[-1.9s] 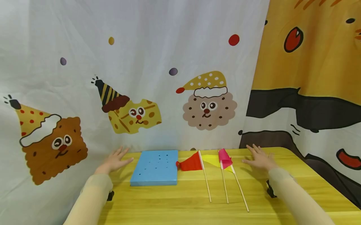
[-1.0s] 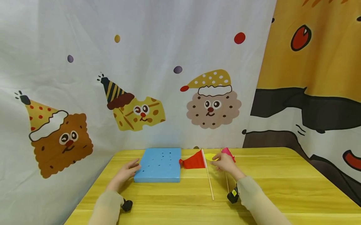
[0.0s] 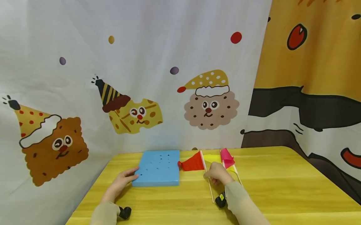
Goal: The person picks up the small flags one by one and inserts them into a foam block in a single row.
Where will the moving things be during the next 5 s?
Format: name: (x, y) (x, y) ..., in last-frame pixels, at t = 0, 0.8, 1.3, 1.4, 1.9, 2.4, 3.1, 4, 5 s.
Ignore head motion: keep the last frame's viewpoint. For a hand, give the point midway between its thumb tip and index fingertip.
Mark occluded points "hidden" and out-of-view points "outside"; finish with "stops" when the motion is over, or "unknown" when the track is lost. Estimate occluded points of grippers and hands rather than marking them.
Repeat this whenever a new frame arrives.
red flag on a stick: (196, 163) (197, 163) (197, 162) (197, 162) (198, 161) (199, 155) (197, 139) (172, 122) (150, 119)
right hand: (208, 178) (210, 176) (208, 173) (207, 172) (207, 169) (208, 163) (205, 147) (181, 134) (160, 130)

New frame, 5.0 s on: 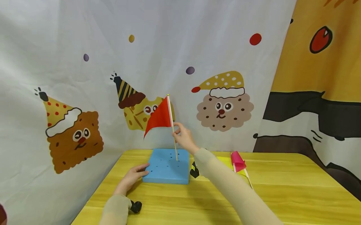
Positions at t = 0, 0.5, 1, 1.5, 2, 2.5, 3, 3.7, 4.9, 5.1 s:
red flag on a stick: (163, 117) (159, 118) (156, 117) (154, 122) (156, 134) (153, 131) stops
right hand: (173, 129) (167, 131) (163, 131) (161, 133) (161, 135) (159, 139) (160, 142) (203, 149) (238, 179) (239, 181)

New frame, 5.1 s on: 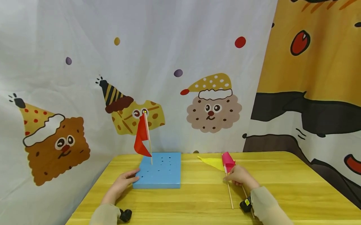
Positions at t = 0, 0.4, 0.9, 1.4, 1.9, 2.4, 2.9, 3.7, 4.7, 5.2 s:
pink flag on a stick: (228, 162) (227, 162) (226, 162) (220, 152) (213, 148) (205, 137) (187, 130) (170, 121) (158, 121) (159, 118)
right hand: (230, 181) (230, 183) (230, 181) (225, 169) (221, 164) (211, 156) (194, 149) (178, 139) (164, 138) (161, 136)

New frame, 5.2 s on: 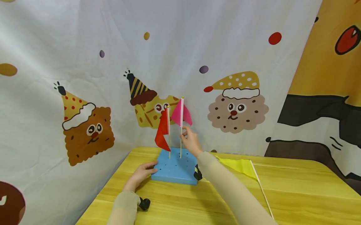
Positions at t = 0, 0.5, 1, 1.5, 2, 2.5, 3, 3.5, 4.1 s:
pink flag on a stick: (180, 114) (179, 116) (178, 117) stops
right hand: (181, 132) (180, 133) (179, 134) (178, 137) (179, 138) (189, 143) (218, 157) (251, 165) (267, 190)

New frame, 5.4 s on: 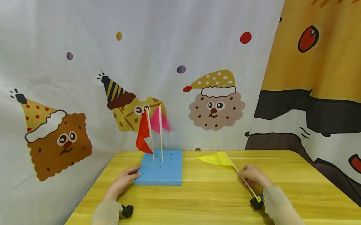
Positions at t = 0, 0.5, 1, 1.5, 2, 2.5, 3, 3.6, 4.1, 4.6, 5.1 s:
yellow flag on a stick: (220, 159) (218, 158) (221, 149) (220, 145) (221, 134) (215, 126) (201, 122) (191, 126) (188, 120) (184, 114) (179, 113)
right hand: (241, 178) (239, 174) (239, 166) (236, 162) (234, 151) (227, 144) (209, 140) (201, 140) (195, 138) (184, 136) (176, 137)

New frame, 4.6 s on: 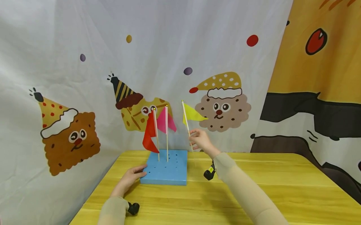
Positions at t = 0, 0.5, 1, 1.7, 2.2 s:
yellow flag on a stick: (190, 114) (185, 113) (182, 113) (182, 115) (181, 118)
right hand: (190, 136) (182, 137) (177, 136) stops

